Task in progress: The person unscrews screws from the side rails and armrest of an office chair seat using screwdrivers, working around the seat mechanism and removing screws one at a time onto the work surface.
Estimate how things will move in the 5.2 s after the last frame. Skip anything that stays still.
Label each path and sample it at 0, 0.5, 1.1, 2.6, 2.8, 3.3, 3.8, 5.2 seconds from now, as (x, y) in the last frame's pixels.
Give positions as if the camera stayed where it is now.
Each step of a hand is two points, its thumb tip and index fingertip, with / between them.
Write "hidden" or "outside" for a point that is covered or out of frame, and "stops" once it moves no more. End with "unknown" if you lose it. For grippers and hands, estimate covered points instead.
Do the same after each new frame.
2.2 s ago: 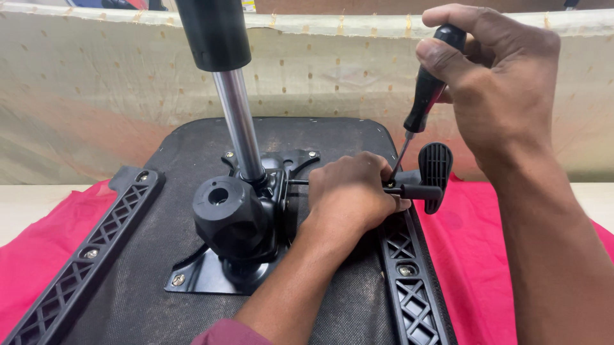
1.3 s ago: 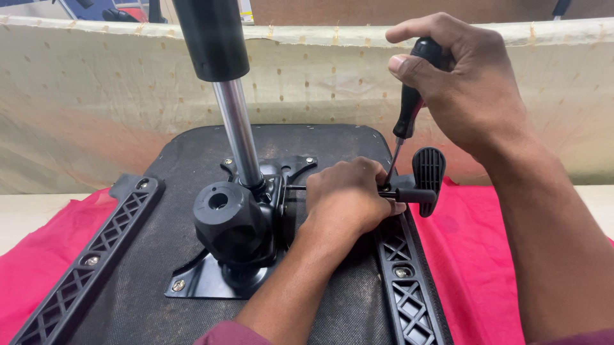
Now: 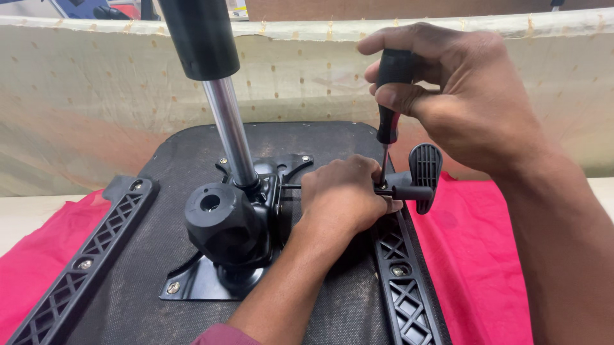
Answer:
black and red screwdriver: (389, 120) (394, 116) (396, 112) (292, 148) (276, 140) hidden hidden hidden
left hand: (401, 211)/(378, 188) (401, 210)/(379, 186) (402, 209)/(379, 189) (401, 211)/(371, 193) (404, 213)/(374, 185) (402, 213)/(371, 193) (405, 215)/(367, 192) (215, 276)/(221, 244)
right hand: (379, 93)/(367, 48) (375, 92)/(380, 46) (387, 76)/(390, 34) (379, 159)/(348, 152) (369, 148)/(343, 156) (288, 134)/(302, 121) (303, 153)/(318, 145) outside/(47, 216)

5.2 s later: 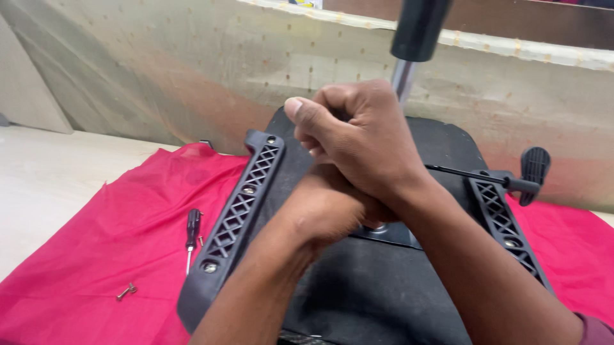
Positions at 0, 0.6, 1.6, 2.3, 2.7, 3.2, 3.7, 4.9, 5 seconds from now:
black screwdriver: (192, 240) (177, 259) (195, 125) (597, 90) (602, 85) (583, 94) (567, 101) (552, 99) (550, 99)
left hand: (389, 202)/(387, 184) (197, 218)/(175, 221) (229, 136)/(219, 116) (510, 135)/(500, 139) (497, 143)/(486, 144) (490, 158)/(482, 157) (486, 157)/(478, 152) (487, 155)/(476, 158) (487, 155)/(476, 159)
right hand: (293, 107)/(305, 138) (182, 184)/(191, 181) (226, 118)/(251, 87) (576, 62)/(604, 16) (530, 79)/(559, 42) (513, 86)/(537, 51) (514, 76)/(532, 51) (524, 72)/(531, 56) (520, 74)/(539, 57)

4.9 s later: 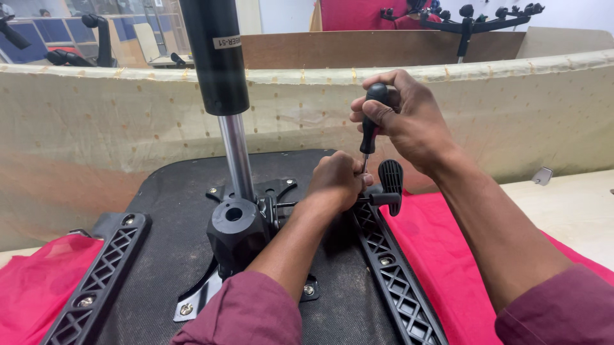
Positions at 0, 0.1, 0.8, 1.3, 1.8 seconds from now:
black screwdriver: (369, 136) (369, 136) (373, 138) (392, 138) (342, 278)
left hand: (370, 177)/(363, 181) (369, 177)/(362, 182) (368, 180)/(363, 178) (355, 183)/(348, 183) (328, 318)/(322, 282)
right hand: (366, 102)/(369, 86) (364, 103)/(376, 86) (364, 122)/(368, 95) (374, 121)/(412, 100) (336, 291)/(344, 265)

